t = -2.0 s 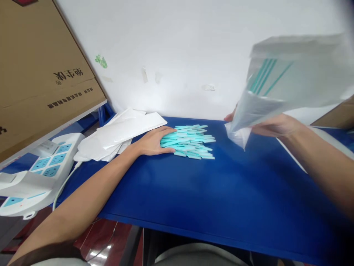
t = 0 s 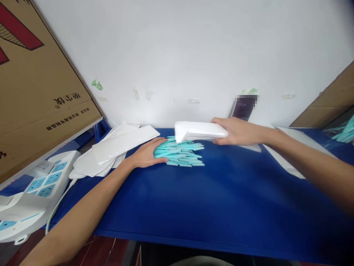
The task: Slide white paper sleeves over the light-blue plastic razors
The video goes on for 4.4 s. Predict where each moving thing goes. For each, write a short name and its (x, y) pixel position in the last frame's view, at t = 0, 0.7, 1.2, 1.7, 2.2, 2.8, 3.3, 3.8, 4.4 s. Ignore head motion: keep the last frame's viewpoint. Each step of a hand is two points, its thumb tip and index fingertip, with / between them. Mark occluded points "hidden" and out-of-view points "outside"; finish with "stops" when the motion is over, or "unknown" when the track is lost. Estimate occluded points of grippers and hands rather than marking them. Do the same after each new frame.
white paper sleeve: (216, 133) (199, 121) (205, 120) (216, 115) (112, 136) (112, 146) stops
white paper sleeve: (283, 157) (283, 157) (283, 157) (283, 157) (283, 157) (286, 155) (247, 164) (250, 158) (257, 166)
right hand: (213, 143)/(212, 132) (180, 101)/(193, 99) (193, 110)/(203, 107) (205, 95)/(218, 99) (135, 141)/(117, 123) (268, 139)/(275, 131) (266, 160)/(257, 154) (256, 167)/(253, 159) (257, 171)/(249, 151)

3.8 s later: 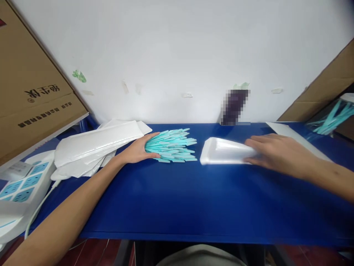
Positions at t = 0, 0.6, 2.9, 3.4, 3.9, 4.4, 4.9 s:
white paper sleeve: (241, 152) (248, 159) (196, 120) (235, 116) (237, 115) (130, 128) (113, 141)
right hand: (247, 161)/(244, 153) (247, 164)/(240, 145) (176, 113)/(186, 113) (216, 72)/(220, 90) (210, 103)/(213, 104) (135, 127)/(130, 115) (191, 136)/(188, 129)

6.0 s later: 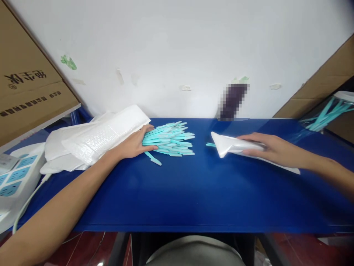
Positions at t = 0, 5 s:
white paper sleeve: (252, 150) (102, 113)
right hand: (244, 150)/(235, 139) (134, 112)/(119, 101)

